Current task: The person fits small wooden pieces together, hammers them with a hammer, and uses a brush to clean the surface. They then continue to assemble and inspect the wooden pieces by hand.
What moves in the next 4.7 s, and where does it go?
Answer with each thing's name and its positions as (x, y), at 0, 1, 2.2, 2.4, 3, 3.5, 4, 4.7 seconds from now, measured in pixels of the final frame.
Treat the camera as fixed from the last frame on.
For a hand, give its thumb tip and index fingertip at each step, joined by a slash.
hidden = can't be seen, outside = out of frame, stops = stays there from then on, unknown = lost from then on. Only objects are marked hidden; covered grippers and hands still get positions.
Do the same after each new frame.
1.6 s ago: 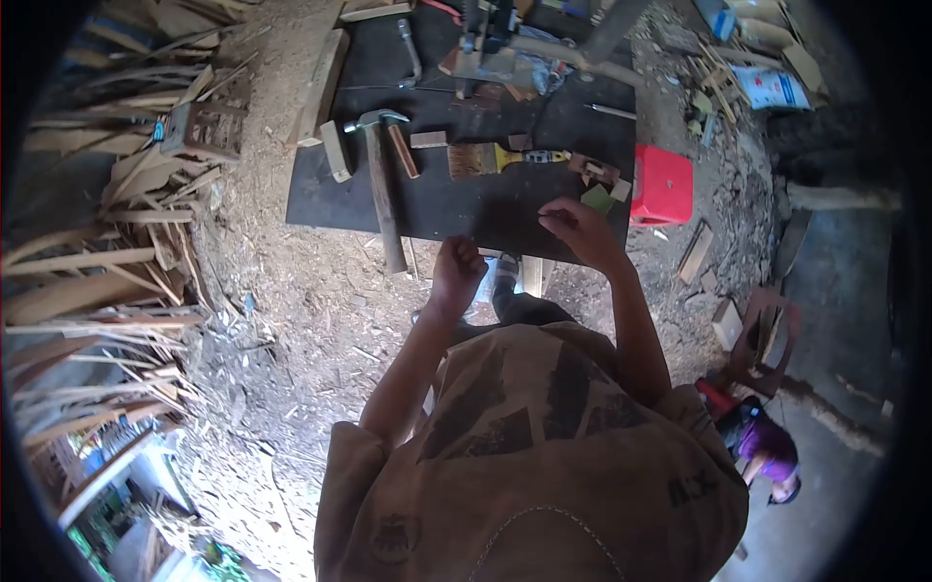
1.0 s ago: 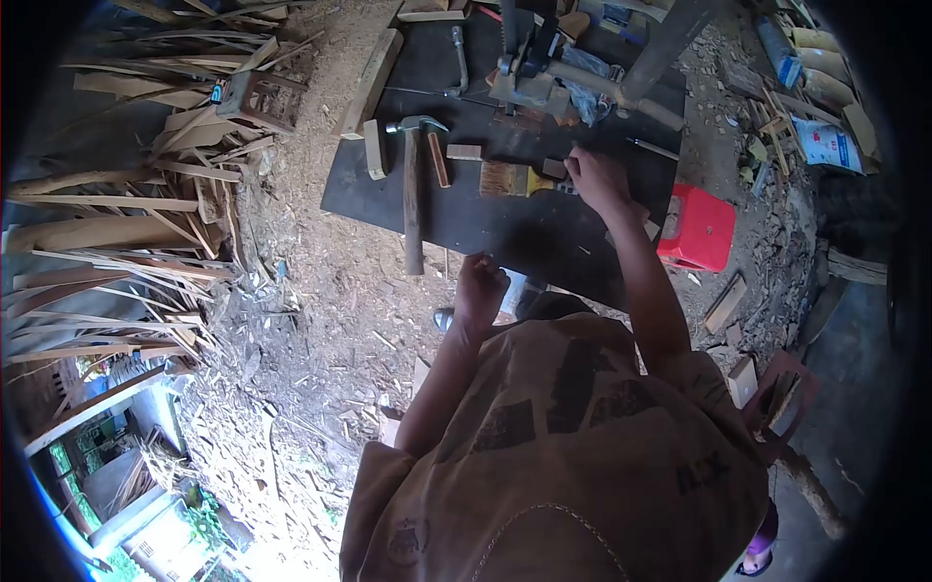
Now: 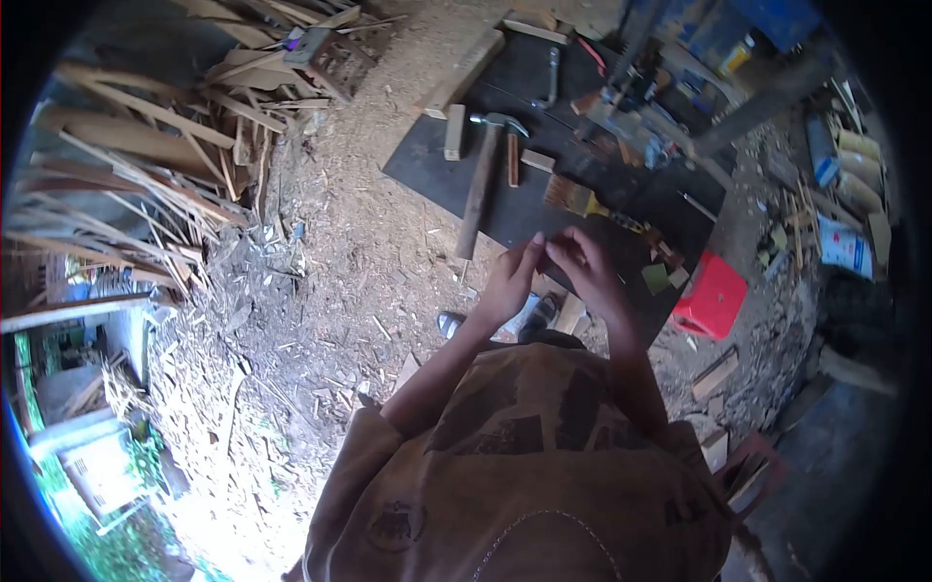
small brown wood piece: (545, 244) (536, 267) (521, 201) stops
left hand: (534, 239)/(542, 260) (522, 260)/(521, 291) (484, 282)/(490, 308) (471, 313)/(473, 327) (243, 443)/(248, 430) (439, 285)/(451, 277) (504, 273)/(511, 272) (592, 278)/(588, 276)
right hand: (551, 246)/(551, 248) (543, 263)/(539, 280) (518, 241)/(530, 221) (458, 263)/(463, 244) (349, 304)/(344, 284) (485, 286)/(493, 267) (644, 306)/(656, 295) (626, 284)/(637, 281)

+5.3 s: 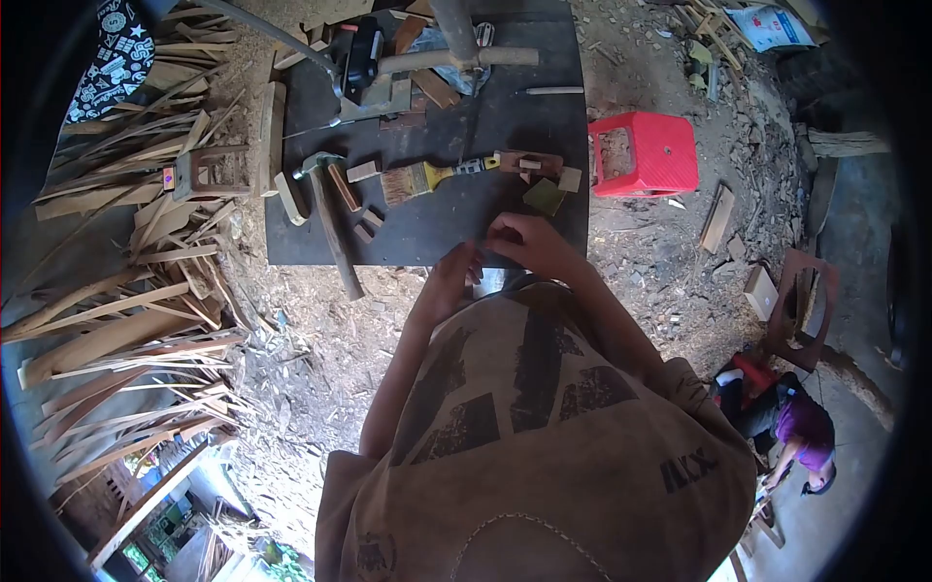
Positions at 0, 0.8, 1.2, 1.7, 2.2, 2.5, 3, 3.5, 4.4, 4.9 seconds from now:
wooden marking gauge: (534, 166) (534, 167) (531, 157) (466, 209) (355, 284) (334, 297) (310, 288) (301, 281) (295, 311) (283, 322)
left hand: (471, 246)/(479, 261) (454, 250)/(465, 253) (452, 249)/(464, 252) (416, 245)/(445, 231) (329, 294)/(354, 272) (310, 306)/(333, 291) (291, 294)/(313, 279) (274, 294)/(311, 266) (256, 309)/(292, 271) (243, 311)/(275, 278)
right hand: (492, 248)/(495, 240) (560, 196)/(573, 161) (548, 190)/(558, 183) (497, 227)/(497, 238) (387, 288)/(404, 293) (358, 306)/(375, 312) (334, 305)/(352, 314) (327, 302)/(336, 313) (332, 323)/(338, 329) (329, 337)/(334, 336)

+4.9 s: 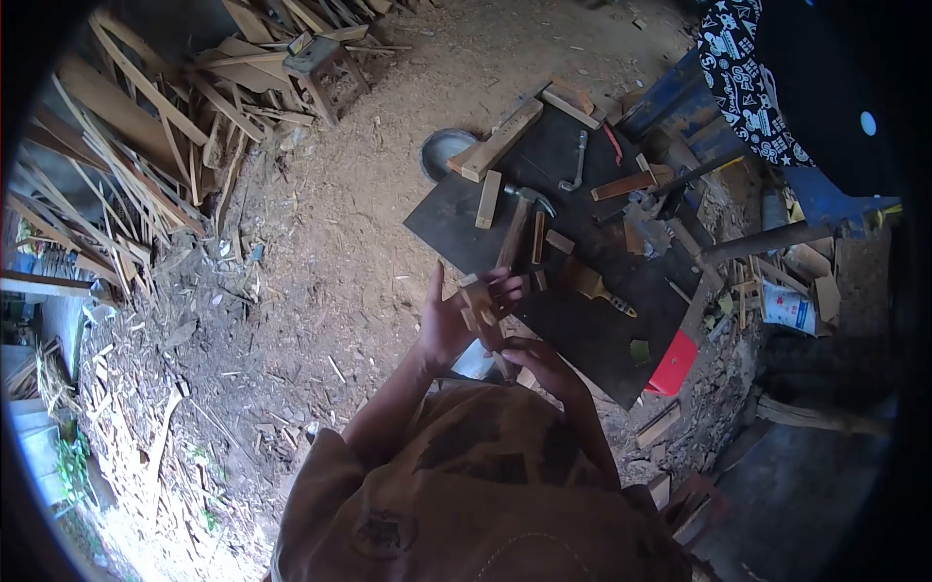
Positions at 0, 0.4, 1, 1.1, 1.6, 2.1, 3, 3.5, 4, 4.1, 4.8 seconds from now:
wooden marking gauge: (481, 311) (495, 290) (454, 238) (452, 225) (453, 199) (453, 208) (453, 223) stops
pale rectangular wooden block: (488, 199) (488, 199) (488, 199) (488, 199) (488, 199) (493, 192) (571, 344) (601, 358) (593, 354) (593, 354) (517, 324)
left hand: (434, 261)/(505, 269) (480, 276)/(499, 275) (464, 254)/(449, 231) (463, 238)/(448, 220) (485, 214)/(460, 191) (496, 215)/(480, 205) (557, 314)/(561, 309) (549, 341)/(556, 346) (535, 334)/(546, 340) (540, 333)/(546, 339) (530, 321)/(530, 303)
right hand: (503, 356)/(495, 356) (490, 346)/(493, 329) (472, 342)/(474, 327) (475, 342)/(477, 326) (505, 347)/(508, 330) (536, 359)/(535, 344) (568, 371)/(576, 358) (594, 365)/(611, 351) (590, 357)/(605, 344) (590, 357)/(604, 343) (566, 352)/(570, 339)

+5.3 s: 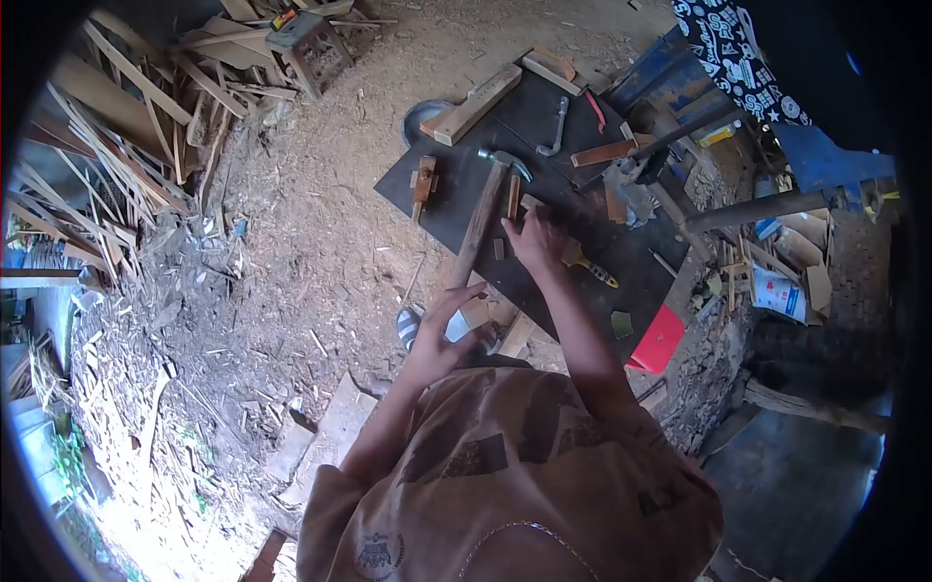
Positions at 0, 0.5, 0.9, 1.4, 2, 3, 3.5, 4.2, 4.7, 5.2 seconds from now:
pale rectangular wooden block: (475, 316) (569, 292) (573, 303) (569, 302) (568, 301) (567, 302) (571, 301) hidden hidden (566, 307)
narrow reddish-brown wooden strip: (513, 196) (596, 268) (623, 320) (589, 297) (580, 298) (578, 302) (579, 302) (578, 303) (578, 303) (580, 290)
left hand: (477, 331)/(484, 288) (572, 310)/(578, 271) (575, 317)/(581, 291) (573, 313)/(581, 287) (572, 315)/(582, 285) (564, 319)/(583, 287) (583, 301)/(585, 294) (582, 299)/(579, 298) (580, 300)/(578, 300) (580, 327)/(579, 289)
right hand: (506, 219)/(530, 215) (605, 290)/(603, 290) (623, 343)/(618, 344) (600, 326)/(601, 321) (590, 325)/(581, 327) (586, 326)/(577, 330) (586, 326)/(576, 333) (579, 337)/(575, 335) (589, 339)/(592, 336) (582, 325)/(591, 325)

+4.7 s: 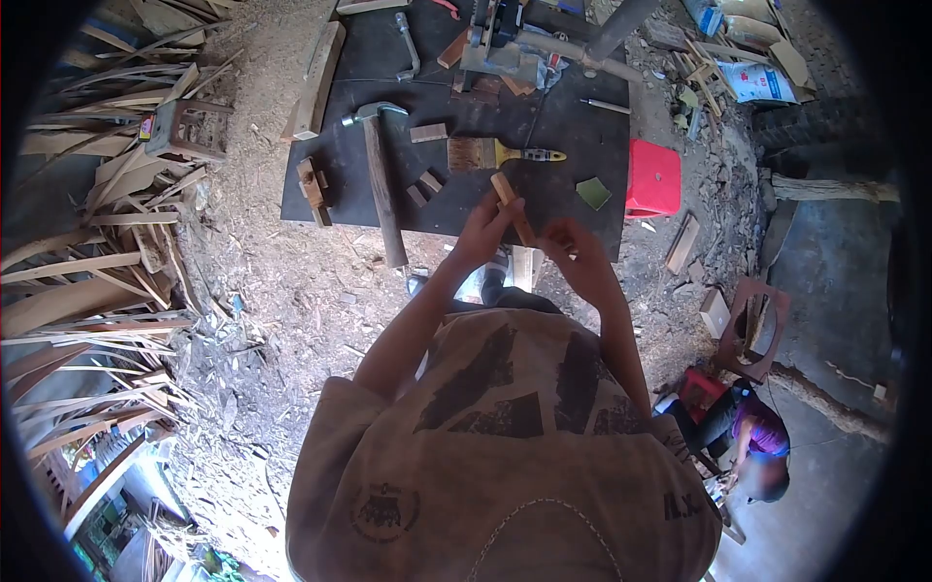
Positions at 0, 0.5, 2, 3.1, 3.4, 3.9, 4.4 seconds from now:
pale rectangular wooden block: hidden (504, 217) (458, 275) (457, 284) (458, 287) (454, 293) hidden
narrow reddish-brown wooden strip: (513, 208) (505, 194) (479, 259) (472, 278) (473, 281) (473, 288) hidden
left hand: (515, 202)/(518, 200) (530, 231)/(512, 189) (499, 241)/(493, 278) (516, 269)/(506, 282) (518, 276)/(509, 274) (511, 279)/(513, 287) (475, 274)/(496, 265)
right hand: (541, 242)/(547, 234) (523, 232)/(537, 225) (503, 278)/(503, 250) (491, 299)/(478, 276) (494, 303)/(482, 282) (493, 306)/(480, 281) (458, 310)/(449, 275)

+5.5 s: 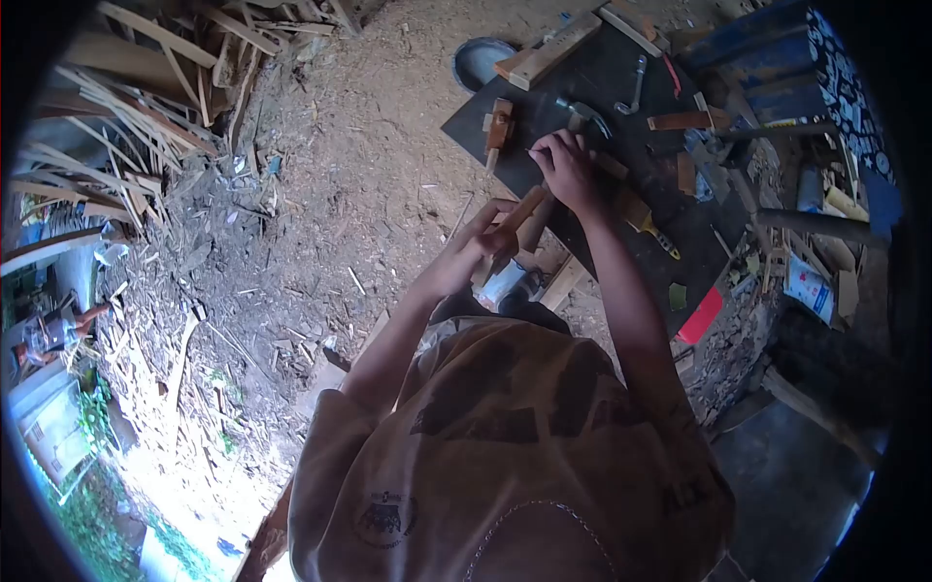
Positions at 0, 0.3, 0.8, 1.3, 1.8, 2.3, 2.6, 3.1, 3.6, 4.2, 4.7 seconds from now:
pale rectangular wooden block: (495, 259) (594, 254) (673, 297) (661, 291) (658, 292) (659, 290) (658, 291) (659, 291) hidden hidden hidden
narrow reddish-brown wooden strip: (517, 218) (617, 230) (695, 286) (677, 287) (670, 282) (678, 284) (677, 285) (679, 283) (674, 272) stops
left hand: (502, 236)/(521, 212) (616, 265)/(610, 213) (680, 310)/(692, 264) (662, 315)/(684, 261) (656, 317)/(682, 263) (658, 316)/(686, 264) (655, 314)/(686, 264) (656, 319)/(687, 257) (656, 312)/(681, 274) (661, 309)/(684, 275) (660, 306)/(676, 276)
right hand: (537, 152)/(544, 148) (645, 215)/(644, 201) (699, 302)/(714, 280) (688, 301)/(693, 284) (691, 307)/(693, 300) (681, 312)/(687, 305) (679, 313)/(685, 306) (675, 315)/(682, 306) (673, 310)/(679, 304) (678, 308)/(685, 301) (681, 307)/(688, 302)

